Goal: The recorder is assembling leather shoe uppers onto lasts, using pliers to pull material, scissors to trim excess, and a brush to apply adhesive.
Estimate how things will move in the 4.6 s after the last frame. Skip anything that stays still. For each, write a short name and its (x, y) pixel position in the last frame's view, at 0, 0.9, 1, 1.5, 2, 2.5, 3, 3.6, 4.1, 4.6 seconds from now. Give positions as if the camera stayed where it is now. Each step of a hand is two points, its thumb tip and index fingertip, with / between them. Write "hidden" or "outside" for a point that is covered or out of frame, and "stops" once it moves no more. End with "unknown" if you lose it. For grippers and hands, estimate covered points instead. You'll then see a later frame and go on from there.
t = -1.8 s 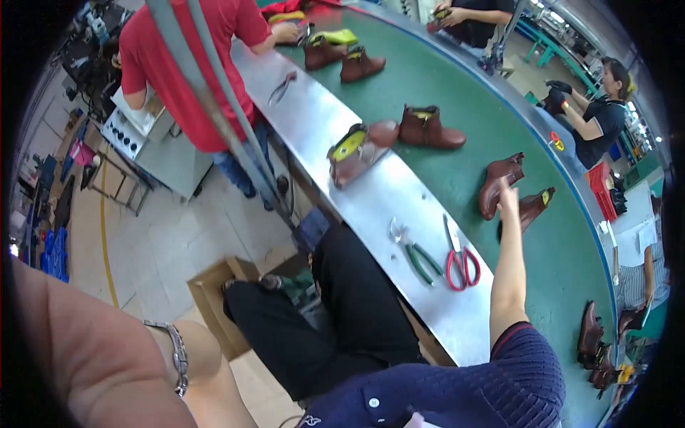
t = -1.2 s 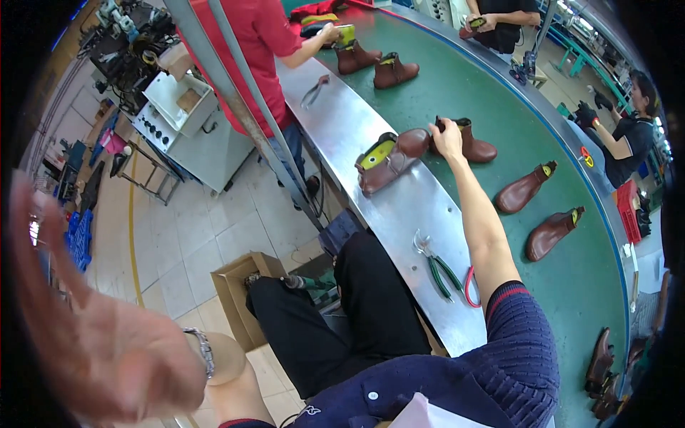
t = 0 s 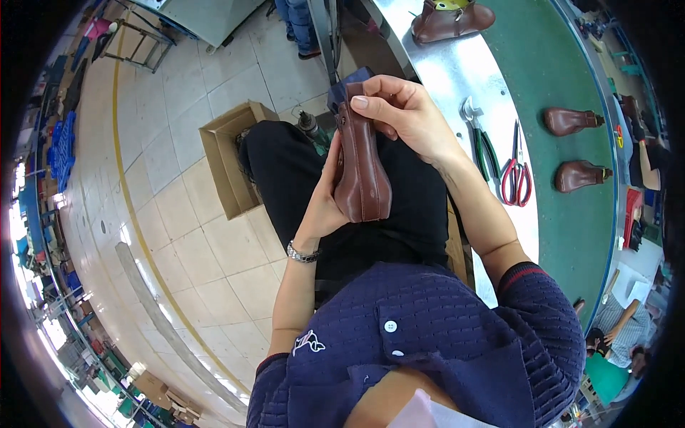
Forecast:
brown leather boot on last: (362, 163) (362, 167) (361, 167) (350, 170) (299, 182) (334, 159) (341, 155) (327, 153) (328, 154) (321, 155)
green-handled lasting pliers: (478, 137) (478, 137) (478, 137) (478, 137) (468, 129) (442, 127) (333, 116) (336, 117) (300, 89) (276, 73)
black zip tie: hidden hidden hidden hidden (265, 174) (298, 131) (303, 129) (290, 128) (296, 126) (288, 126)
left hand: (377, 210)/(335, 130) (380, 212)/(337, 139) (379, 213)/(337, 141) (368, 212)/(323, 143) (288, 166)/(288, 158) (317, 140)/(292, 114) (296, 102)/(299, 90) (285, 111)/(284, 94) (287, 118)/(290, 107) (276, 115)/(275, 110)
right hand: (356, 104)/(352, 106) (378, 144)/(368, 115) (379, 153)/(369, 116) (403, 167)/(398, 124) (462, 136)/(470, 112) (439, 126)/(438, 107) (331, 117)/(335, 92) (343, 134)/(335, 97) (331, 109)/(305, 68) (309, 100)/(277, 48)

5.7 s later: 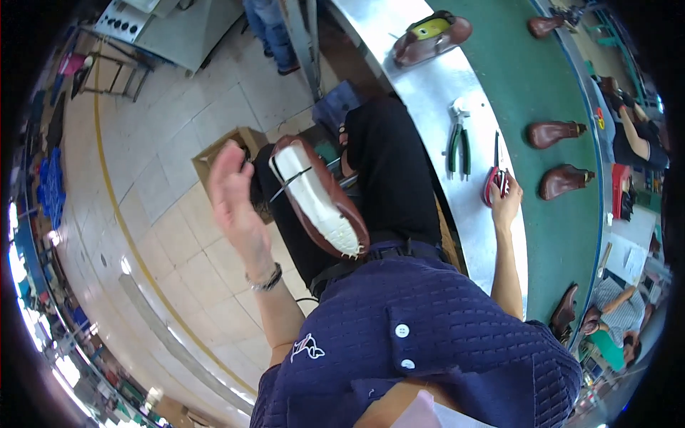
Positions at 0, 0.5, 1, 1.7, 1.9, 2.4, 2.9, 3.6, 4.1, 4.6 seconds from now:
brown leather boot on last: (318, 197) (318, 197) (318, 197) (311, 201) (307, 198) (307, 198) (330, 173) (349, 102) (334, 111) (345, 111)
green-handled lasting pliers: (458, 137) (458, 137) (458, 137) (458, 137) (458, 137) (458, 137) (458, 137) (449, 133) (383, 104) (373, 113)
red-handled scissors: (496, 178) (421, 201) (358, 217) (395, 206) (470, 173) (501, 187) stops
black zip tie: (291, 181) (291, 181) (291, 181) (288, 179) (268, 183) (256, 187) (162, 188) hidden hidden hidden
right hand: (493, 185)/(506, 177) (430, 233)/(413, 217) (363, 218)/(352, 238) (388, 222)/(394, 229) (461, 184)/(466, 178) (439, 192)/(449, 166) (390, 187)/(388, 162) (444, 123)/(446, 113) (373, 117)/(354, 90) (384, 134)/(375, 99)

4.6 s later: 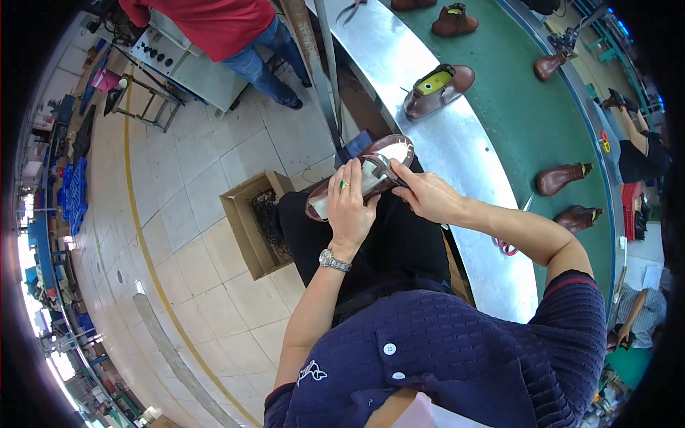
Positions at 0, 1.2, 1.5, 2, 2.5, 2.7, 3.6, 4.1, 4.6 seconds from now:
brown leather boot on last: (364, 177) (339, 187) (336, 187) (330, 191) (327, 190) (329, 190) (298, 258) (295, 258) (306, 252)
green-handled lasting pliers: (390, 174) (376, 136) (365, 147) (353, 160) (338, 175) (335, 180) (356, 235) (338, 244) (285, 219)
left hand: (373, 195)/(355, 160) (371, 185)/(358, 163) (370, 185)/(363, 167) (344, 191)/(330, 170) (347, 203)/(321, 178) (344, 206)/(298, 175) (314, 241)/(316, 239) (312, 241)/(320, 220) (323, 223)/(321, 202)
right hand: (398, 193)/(391, 161) (390, 156)/(378, 125) (387, 171)/(366, 135) (377, 177)/(353, 142) (363, 189)/(340, 154) (356, 192)/(336, 160) (373, 245)/(353, 215) (366, 253)/(331, 231) (321, 221)/(277, 206)

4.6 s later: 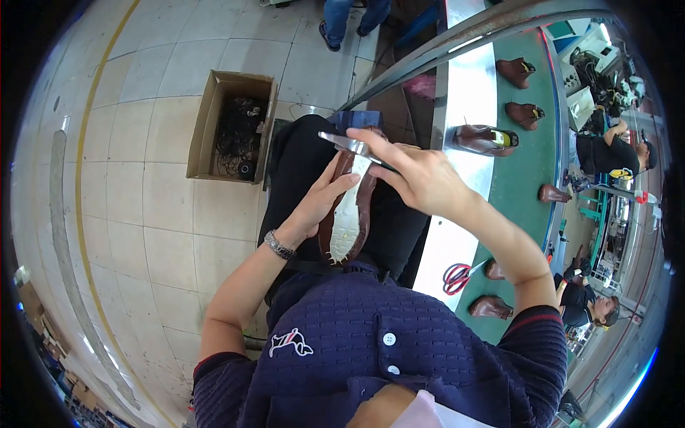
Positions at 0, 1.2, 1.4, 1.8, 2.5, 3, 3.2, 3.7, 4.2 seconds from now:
brown leather boot on last: (350, 198) (348, 196) (344, 196) (348, 191) (347, 197) (360, 201) (362, 216) (362, 236) (360, 220)
green-handled lasting pliers: (362, 151) (336, 196) (327, 209) (330, 229) (385, 200) (419, 247) (401, 260) (386, 268) (381, 252)
left hand: (353, 175)/(349, 152) (346, 217)/(337, 179) (345, 240)/(345, 210) (340, 247)/(343, 229) (344, 193)/(341, 165) (359, 250)/(343, 162) (349, 261)/(346, 175) (373, 207)/(366, 206) (370, 189)/(367, 197)
right hand: (377, 177)/(357, 131) (364, 214)/(338, 176) (361, 225)/(332, 189) (369, 245)/(330, 224) (383, 222)/(383, 184) (409, 247)/(403, 242) (397, 244)/(383, 262) (377, 261)/(386, 290) (370, 252)/(375, 280)

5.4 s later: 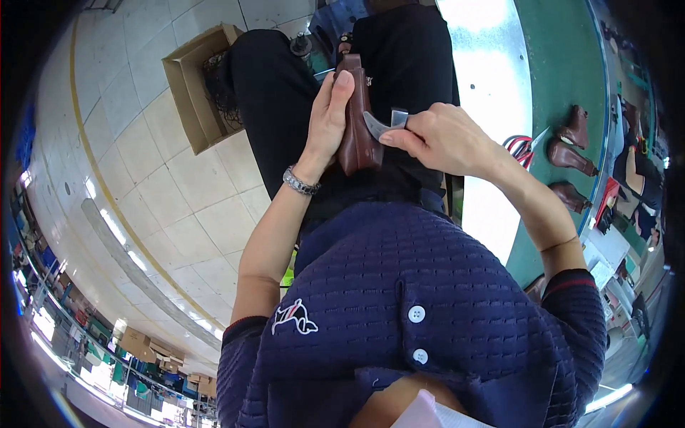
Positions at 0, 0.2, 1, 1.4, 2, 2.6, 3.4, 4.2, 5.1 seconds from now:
brown leather boot on last: (356, 120) (355, 113) (392, 143) (388, 116) (358, 117) (365, 121) (408, 130) (574, 86) (570, 86)
brown leather boot on last: outside outside outside outside outside outside outside outside (498, 4)
green-handled lasting pliers: (394, 127) (466, 104) (486, 109) stops
left hand: (341, 73)/(357, 84) (333, 71)/(359, 81) (394, 107)/(386, 109) (381, 75)/(376, 91) (335, 68)/(362, 74) (341, 73)/(363, 80) (475, 50)/(470, 103) (428, 6)/(451, 48) (432, 66)/outside
right hand: (381, 138)/(417, 154) (454, 94)/(461, 108) (396, 157)/(406, 159) (383, 130)/(401, 137) (375, 169)/(373, 112) (360, 74)/(358, 76) (421, 62)/(408, 53) (560, 90)/(554, 72) unknown

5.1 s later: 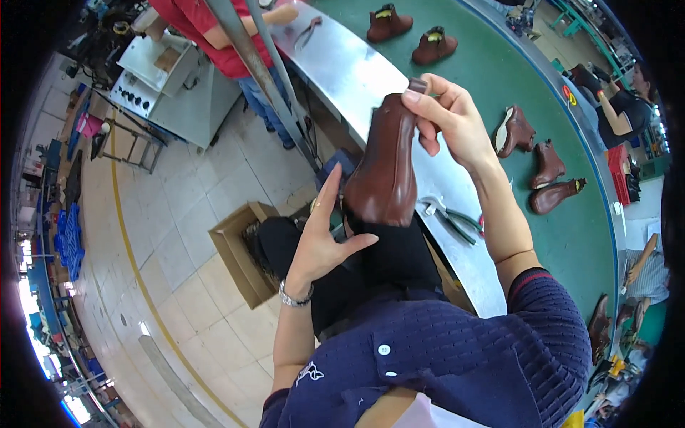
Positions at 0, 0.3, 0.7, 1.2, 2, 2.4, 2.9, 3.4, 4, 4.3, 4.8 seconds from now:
brown leather boot on last: (385, 163) (357, 239) (325, 226) (346, 220) (347, 198) (348, 208) (341, 209) (376, 252) (383, 250) (371, 246) (345, 252)
left hand: (369, 228)/(335, 165) (370, 274)/(333, 210) (329, 231)/(316, 215) (336, 203)/(329, 192) (333, 174)/(329, 167) (341, 201)/(341, 186) (362, 249)/(324, 203) (381, 255)/(348, 230) (385, 249)/(358, 226) (362, 243)/(350, 220) (338, 275)/(310, 236)
right hand: (405, 93)/(424, 112) (343, 173)/(346, 187) (349, 274)/(352, 215) (349, 218)/(364, 202) (370, 200)/(373, 186) (381, 227)/(374, 203) (391, 224)/(377, 205) (392, 260)/(384, 246) (398, 255)/(399, 244) (380, 260)/(390, 245) (366, 288)/(349, 242)

